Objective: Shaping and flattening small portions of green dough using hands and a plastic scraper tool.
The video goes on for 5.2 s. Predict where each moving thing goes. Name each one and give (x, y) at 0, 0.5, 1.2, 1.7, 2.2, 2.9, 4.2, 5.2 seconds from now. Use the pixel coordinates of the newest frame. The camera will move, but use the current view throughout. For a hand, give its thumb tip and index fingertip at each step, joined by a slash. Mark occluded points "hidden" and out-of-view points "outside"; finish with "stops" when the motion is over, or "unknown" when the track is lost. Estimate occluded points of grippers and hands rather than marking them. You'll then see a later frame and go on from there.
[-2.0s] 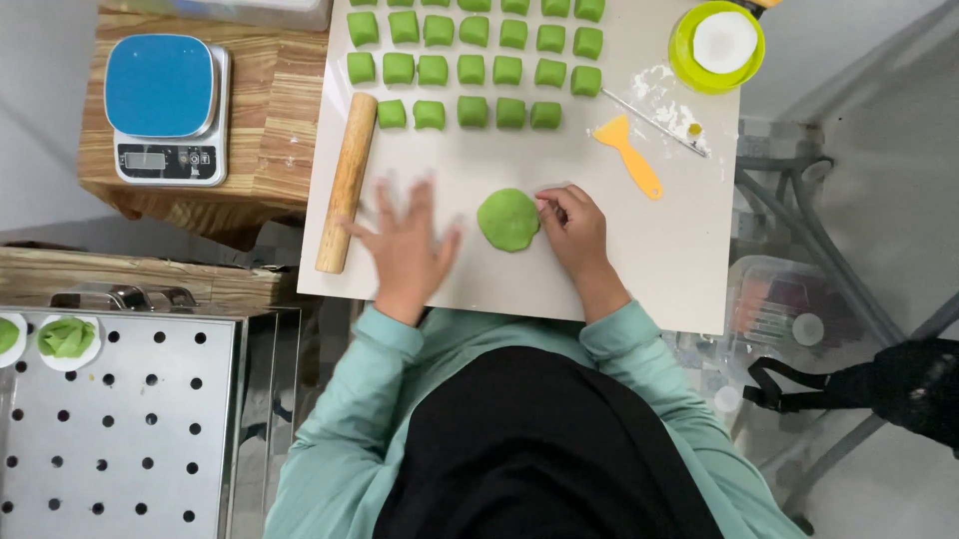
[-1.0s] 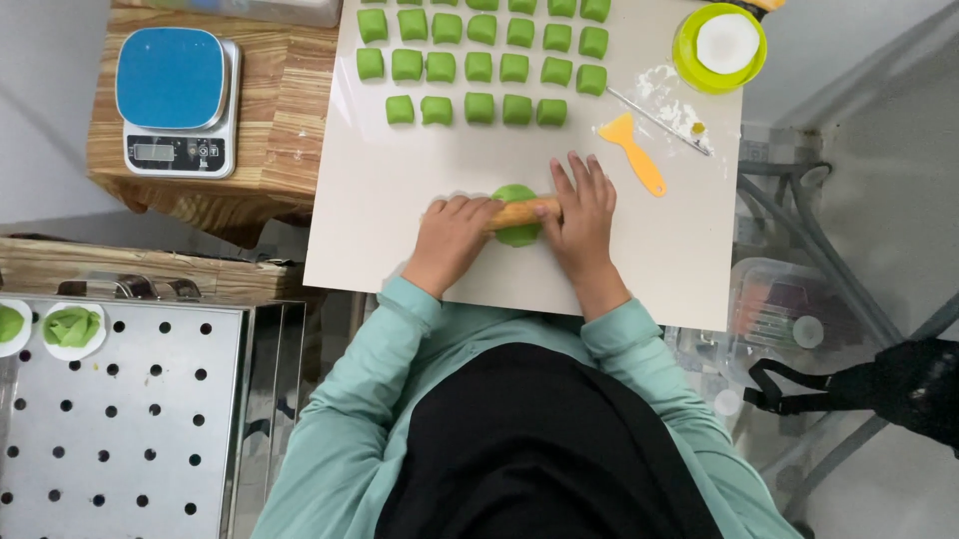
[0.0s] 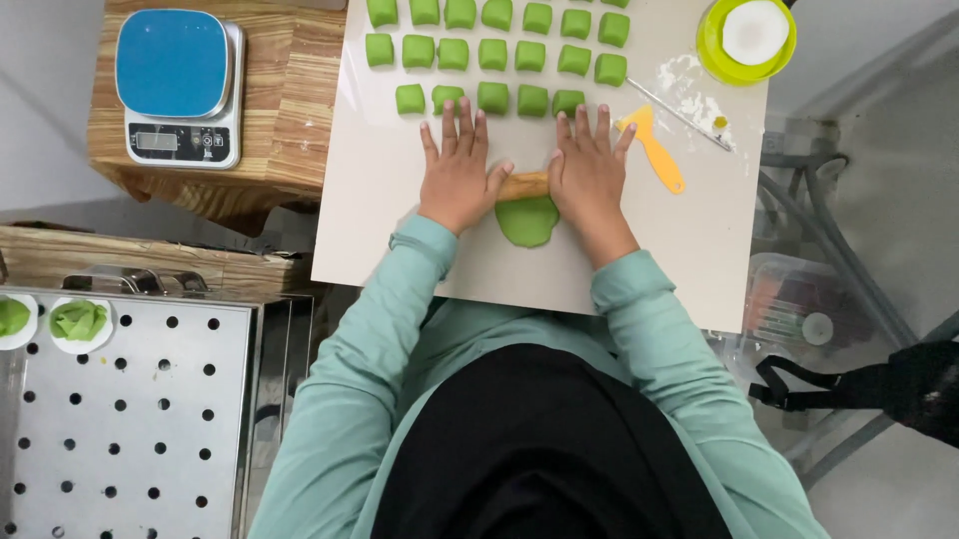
wooden rolling pin: (524, 186) (529, 229) (530, 221) (534, 190) (533, 214) (525, 180) (627, 217) (647, 218)
left hand: (511, 164)/(481, 116) (519, 254)/(499, 201) (522, 235)/(500, 182) (521, 171)/(490, 121) (517, 216)/(497, 179) (490, 111)/(460, 61) (510, 187)/(513, 163) (524, 203)/(527, 197)
right hand: (558, 154)/(563, 117) (551, 257)/(575, 210) (546, 245)/(572, 193) (559, 166)/(569, 133) (555, 175)/(563, 149) (527, 111)/(574, 53) (631, 263)/(653, 231) (533, 219)/(554, 178)

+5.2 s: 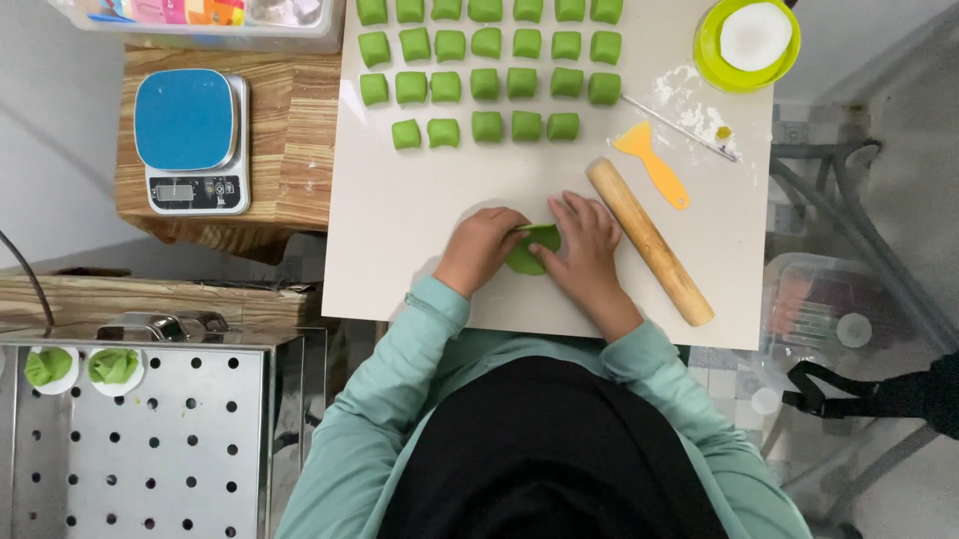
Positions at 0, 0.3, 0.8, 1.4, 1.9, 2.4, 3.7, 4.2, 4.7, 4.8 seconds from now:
wooden rolling pin: (650, 243) (650, 243) (650, 243) (650, 243) (650, 243) (567, 251) (522, 256) (520, 222) (520, 223) (522, 240)
flattened green dough disc: (532, 249) (528, 257) (515, 239) (520, 240) (521, 241) (521, 241) (514, 237) stops
left hand: (522, 231)/(524, 225) (515, 253)/(523, 248) (498, 258)/(462, 205) (520, 286)/(483, 226) (523, 303)/(499, 247) (509, 273)/(478, 220) (494, 242)/(461, 200) (489, 192)/(456, 151) (493, 198)/(456, 155) (495, 225)/(463, 181)
right hand: (532, 246)/(551, 203) (537, 248)/(529, 244) (555, 207)/(567, 168) (521, 268)/(540, 216) (616, 252)/(649, 208) (580, 276)/(583, 242) (529, 257)/(549, 208) (532, 194)/(540, 144) (527, 202)/(541, 147) (530, 231)/(543, 178)

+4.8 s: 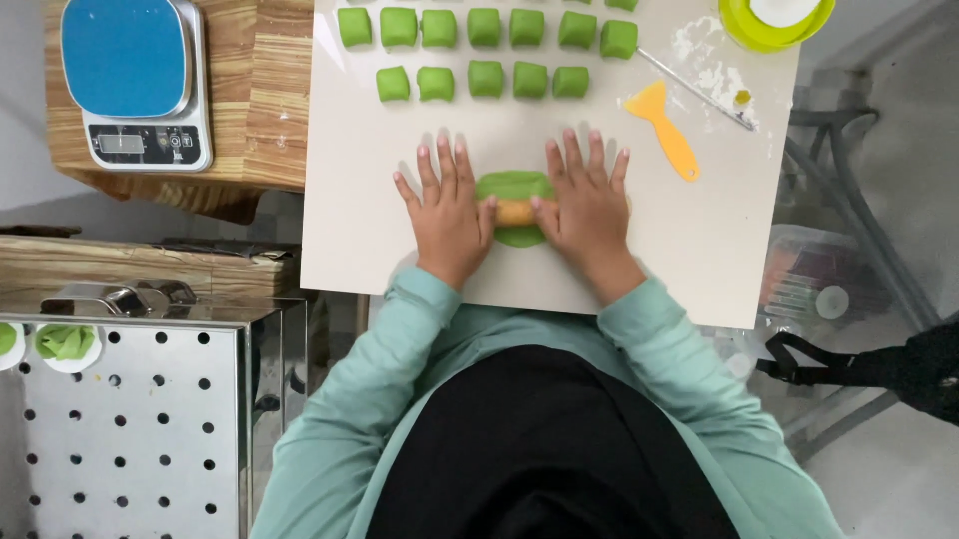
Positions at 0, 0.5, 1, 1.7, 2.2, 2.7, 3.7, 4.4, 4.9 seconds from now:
wooden rolling pin: (524, 213) (526, 218) (523, 177) (526, 221) (523, 172) (528, 233) (522, 195) (523, 194) (523, 205)
left hand: (495, 196)/(461, 144) (497, 205)/(465, 153) (498, 125)/(450, 71) (502, 227)/(470, 177) (500, 133)/(454, 73) (500, 266)/(473, 213) (508, 181)/(463, 128) (506, 189)/(467, 129) (507, 213)/(469, 158)
right hand: (534, 203)/(550, 143) (536, 208)/(556, 153) (526, 129)/(554, 56) (541, 221)/(552, 171) (536, 131)/(554, 63) (541, 259)/(551, 210) (534, 171)/(545, 118) (534, 168)/(549, 109) (530, 198)/(558, 141)

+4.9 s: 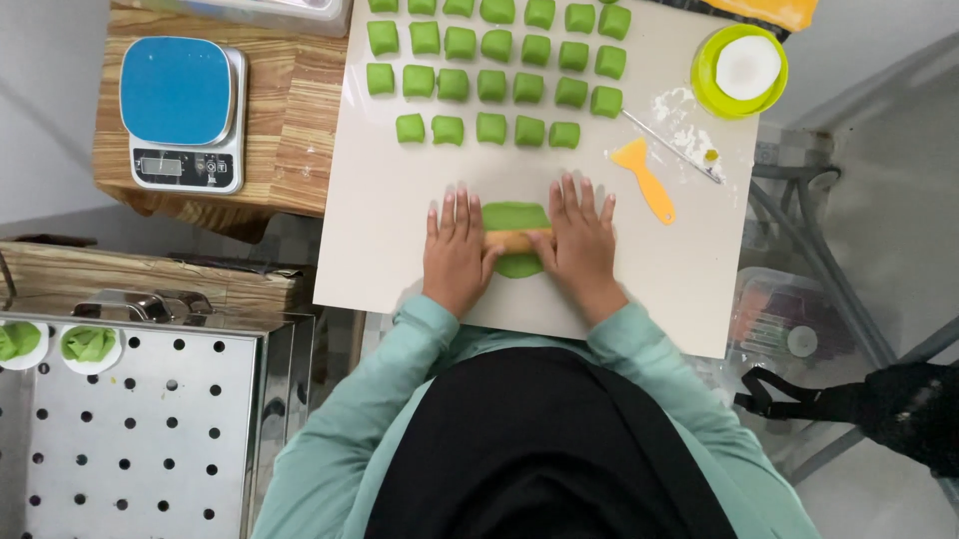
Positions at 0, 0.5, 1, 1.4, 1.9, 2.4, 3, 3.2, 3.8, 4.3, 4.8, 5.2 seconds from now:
wooden rolling pin: (521, 240) (520, 225) (521, 240) (521, 246) (521, 212) (523, 263) (519, 212) (519, 247) (518, 214) (529, 231) (349, 205) (365, 205)
left hand: (506, 245)/(475, 196) (504, 215)/(470, 167) (505, 242)/(464, 194) (509, 261)/(466, 210) (504, 191)/(457, 142) (502, 305)/(475, 252) (494, 189)/(452, 143) (502, 264)/(463, 214) (503, 202)/(459, 151) (490, 246)/(486, 223) (363, 251)/(331, 219) (397, 255)/(364, 216)
right hand: (527, 233)/(553, 186) (535, 199)/(550, 153) (532, 235)/(559, 185) (537, 248)/(551, 203) (536, 185)/(559, 132) (540, 290)/(553, 247) (539, 183)/(546, 137) (539, 250)/(548, 206) (536, 185)/(544, 143) (591, 223)/(611, 185) (634, 209)/(678, 178) (641, 216)/(657, 208)

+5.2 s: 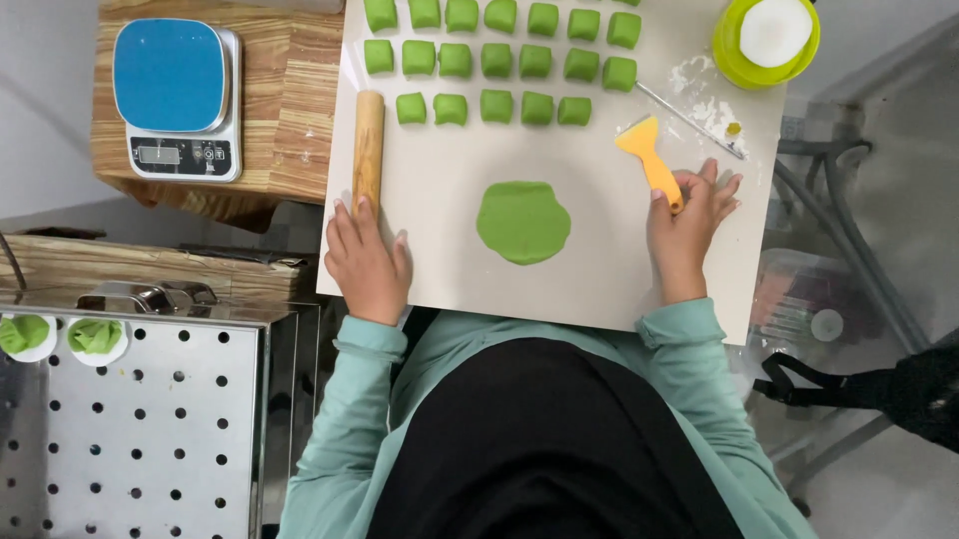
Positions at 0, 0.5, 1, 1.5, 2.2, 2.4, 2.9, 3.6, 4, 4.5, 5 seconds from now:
orange plastic scraper: (650, 160) (639, 214) (588, 214) (599, 177) (503, 158) (483, 170) (608, 173) (562, 264) (550, 267) (523, 267) (533, 299)
left hand: (399, 239)/(363, 199) (543, 253)/(522, 198) (556, 246)/(539, 185) (555, 247)/(530, 188) (481, 210)/(439, 174) (459, 212)/(417, 179) (544, 253)/(521, 192) (556, 271)/(544, 206) (552, 265)/(542, 206) (484, 286)/(506, 224) (498, 242)/(495, 238)
right hand: (657, 192)/(675, 183) (668, 204)/(671, 192) (604, 205)/(603, 201) (627, 162)/(628, 150) (501, 130)/(500, 126) (475, 152)/(467, 145) (630, 154)/(628, 140) (579, 266)/(581, 273) (541, 265)/(540, 268) (532, 266)/(521, 273) (542, 335)/(543, 298)

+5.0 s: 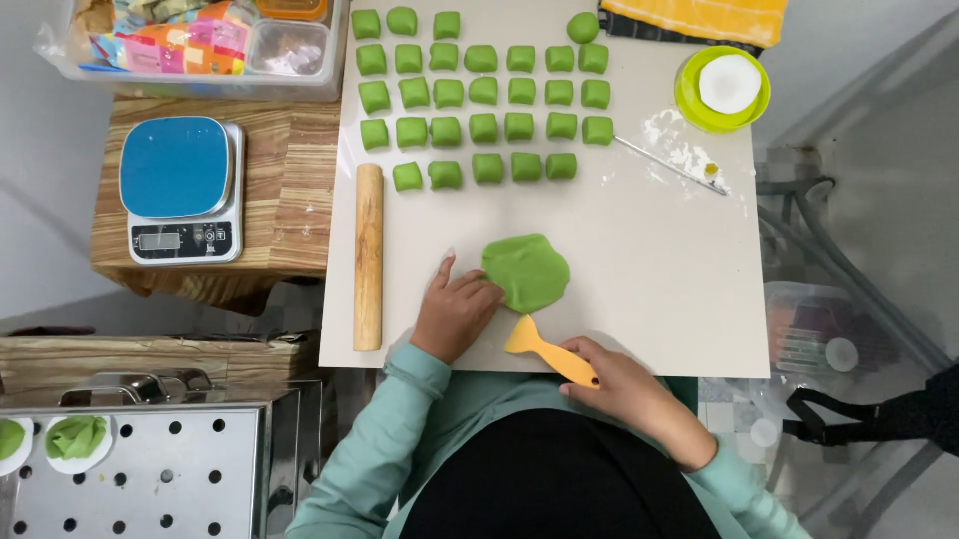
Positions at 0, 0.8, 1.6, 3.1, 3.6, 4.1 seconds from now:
flattened green dough disc: (526, 273) (528, 275) (529, 274) (544, 273) stops
orange plastic scraper: (548, 352) (505, 338) (604, 298) (641, 275) stops
left hand: (505, 297)/(502, 294) (497, 254)/(500, 231) (499, 251)/(486, 222) (464, 236)/(461, 209) (517, 257)/(516, 238) (518, 257)/(519, 249)
right hand: (564, 389)/(559, 350) (513, 375)/(509, 334) (627, 336)/(620, 292) (558, 280)/(540, 267) (556, 239)/(546, 227) (536, 248)/(538, 228)

